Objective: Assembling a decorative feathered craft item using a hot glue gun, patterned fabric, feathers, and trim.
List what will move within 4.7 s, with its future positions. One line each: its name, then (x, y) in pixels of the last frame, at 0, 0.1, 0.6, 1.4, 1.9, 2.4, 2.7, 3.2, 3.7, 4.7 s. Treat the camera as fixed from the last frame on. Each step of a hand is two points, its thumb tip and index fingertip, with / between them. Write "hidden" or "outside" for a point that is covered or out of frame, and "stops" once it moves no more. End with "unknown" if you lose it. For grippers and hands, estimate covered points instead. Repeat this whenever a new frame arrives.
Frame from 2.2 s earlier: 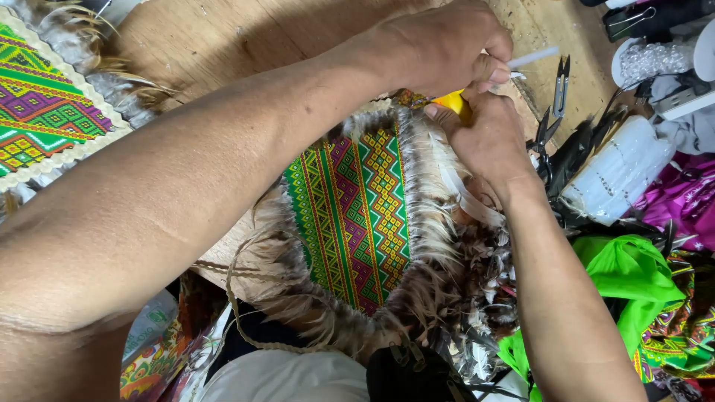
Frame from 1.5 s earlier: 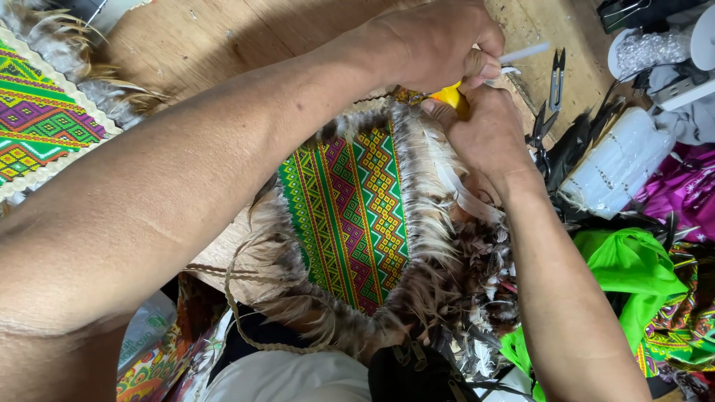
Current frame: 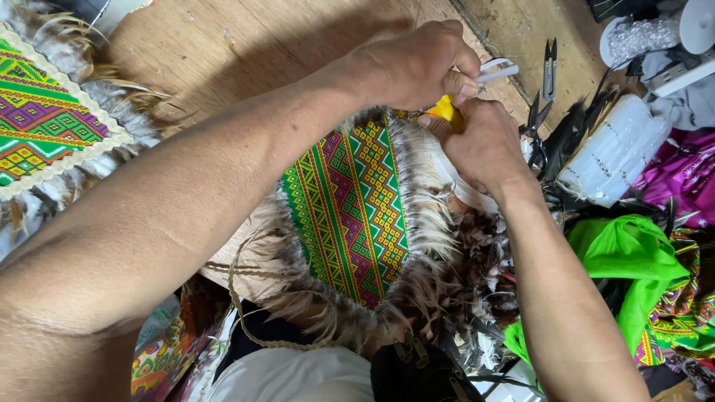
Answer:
yellow hot glue gun: (442, 109) (443, 111) (445, 120) (447, 135) (448, 136) (447, 146) (449, 149) (449, 155) (450, 163) (452, 184)
left hand: (475, 87)/(475, 83) (470, 88)/(474, 84) (471, 104)/(474, 95) (456, 108)/(469, 110) (508, 103)/(467, 124) (496, 125)/(463, 139) (494, 128)/(462, 142) (488, 137)/(464, 148) (485, 149)/(469, 157) (485, 169)/(461, 182)
right hand: (420, 121)/(441, 129) (420, 121)/(442, 129) (424, 130)/(442, 135) (425, 147)/(445, 151) (426, 147)/(439, 142) (424, 151)/(453, 170) (431, 159)/(454, 174) (435, 164)/(465, 187) (434, 173)/(463, 197) (442, 198)/(464, 222)

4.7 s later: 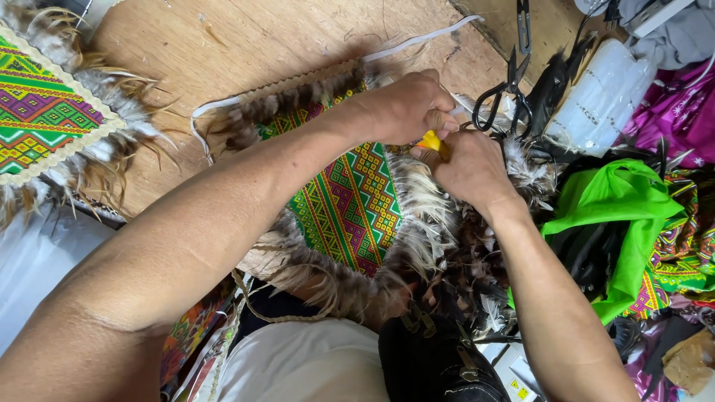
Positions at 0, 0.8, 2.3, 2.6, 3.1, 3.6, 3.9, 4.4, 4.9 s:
yellow hot glue gun: (430, 142) (435, 149) (432, 150) (434, 150) (433, 153) (434, 158) (435, 159) (434, 161) (474, 131)
left hand: (459, 122)/(438, 138) (495, 130)/(436, 141) (447, 129)/(442, 147) (447, 126)/(441, 147) (450, 134)/(439, 151) (450, 138)/(437, 154) (452, 138)/(436, 157) (450, 141)/(433, 156) (416, 123)/(424, 117)
right hand: (424, 158)/(446, 178) (420, 156)/(433, 145) (416, 160)/(433, 159) (413, 155)/(433, 160) (417, 160)/(434, 166) (417, 165)/(434, 172) (416, 164)/(436, 171) (417, 166)/(432, 166) (467, 151)/(470, 131)

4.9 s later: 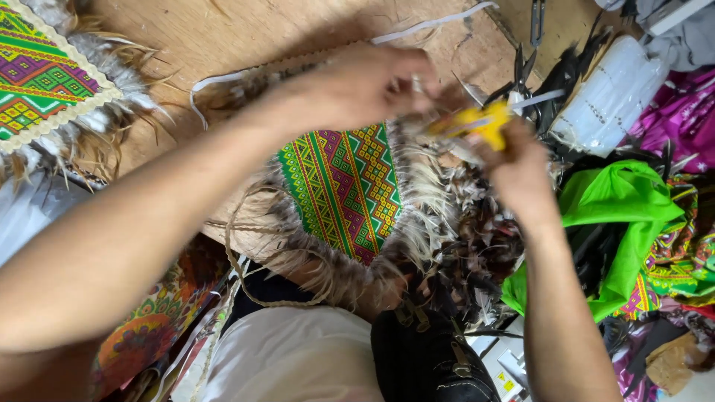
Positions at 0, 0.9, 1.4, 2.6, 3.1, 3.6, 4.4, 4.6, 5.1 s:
yellow hot glue gun: (483, 122) outside stops
beige zigzag trim strip: (232, 260) (232, 260) (309, 377) (552, 396) (415, 219) (394, 154) (397, 141) (396, 145) (396, 149)
left hand: (424, 109)/(433, 104) (275, 206)/(279, 197) (383, 347)/(370, 298) (468, 398)/(432, 375) (410, 162)/(424, 159) (382, 120)/(382, 119) (355, 29)/(343, 28) (365, 41)/(344, 34) (366, 45)/(344, 39)
right hand: (473, 142)/(477, 122) (545, 88)/(540, 82) (434, 342)/(425, 337) outside/(677, 331) (435, 249)/(422, 275) (397, 144)/(392, 150) (387, 87)/(382, 93) (386, 84)/(381, 93) (384, 95)/(390, 96)

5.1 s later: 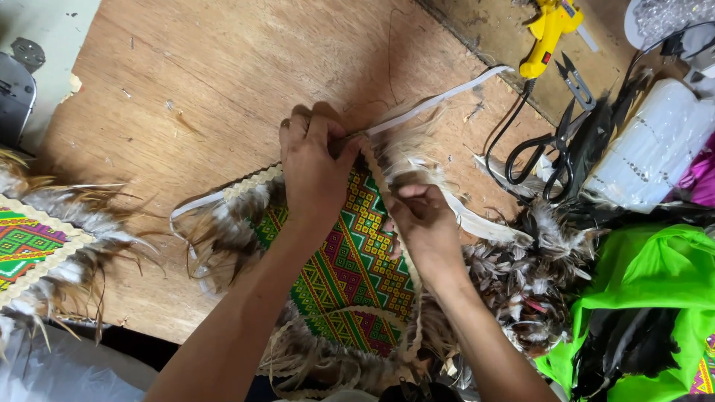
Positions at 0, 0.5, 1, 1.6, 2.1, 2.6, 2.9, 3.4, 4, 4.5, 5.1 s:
beige zigzag trim strip: (409, 266) (416, 262) (412, 258) (412, 258) (420, 268) (417, 270) (419, 269) (418, 269) (409, 257) (401, 240) (407, 239)
left hand: (364, 142)/(338, 140) (362, 141)/(338, 137) (367, 138)/(336, 137) (370, 202)/(380, 180) (379, 209)/(379, 185) (381, 236)/(394, 207) (386, 241)/(401, 207) (381, 253)/(400, 224) (390, 260)/(399, 235) (364, 215)/(375, 187) (355, 216)/(370, 196)
right hand: (389, 203)/(396, 196) (409, 226)/(407, 233) (398, 226)/(401, 233) (398, 226)/(401, 235) (410, 252)/(412, 262) (404, 250)/(406, 259) (410, 266)/(414, 274) (410, 265)/(413, 273) (403, 263)/(418, 250) (377, 235)/(390, 208) (392, 193)/(372, 166)

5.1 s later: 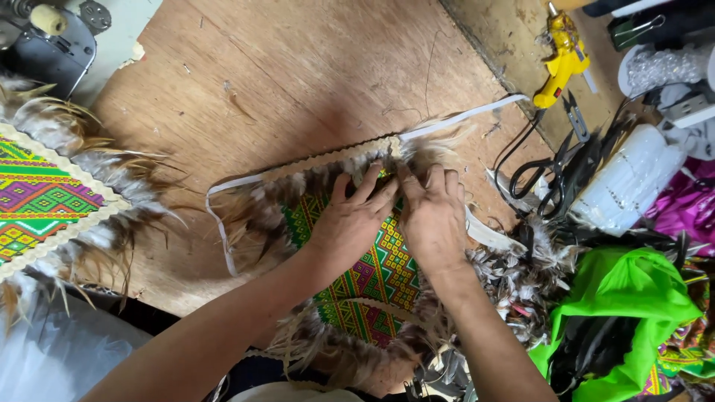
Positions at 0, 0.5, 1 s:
beige zigzag trim strip: (422, 240) (419, 252) (426, 279)
left hand: (373, 215)/(389, 198) (386, 279)/(379, 281) (371, 249)/(399, 253)
right hand: (414, 197)/(398, 171) (464, 186)/(467, 161) (477, 314)/(487, 299)

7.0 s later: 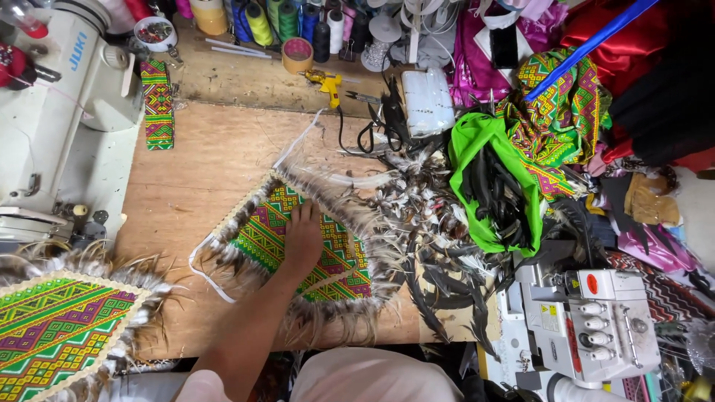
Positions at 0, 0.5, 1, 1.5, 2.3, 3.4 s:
yellow hot glue gun: (327, 85) (327, 85) (327, 85) (327, 85) (332, 100) (422, 220)
beige zigzag trim strip: (360, 248) (360, 248) (360, 248) (351, 273) (363, 273) (336, 264)
left hand: (313, 227)/(316, 205) (298, 209)/(297, 194) (307, 194)/(310, 199) (340, 298)/(342, 304) (334, 345)/(334, 347) (369, 249)/(362, 235)

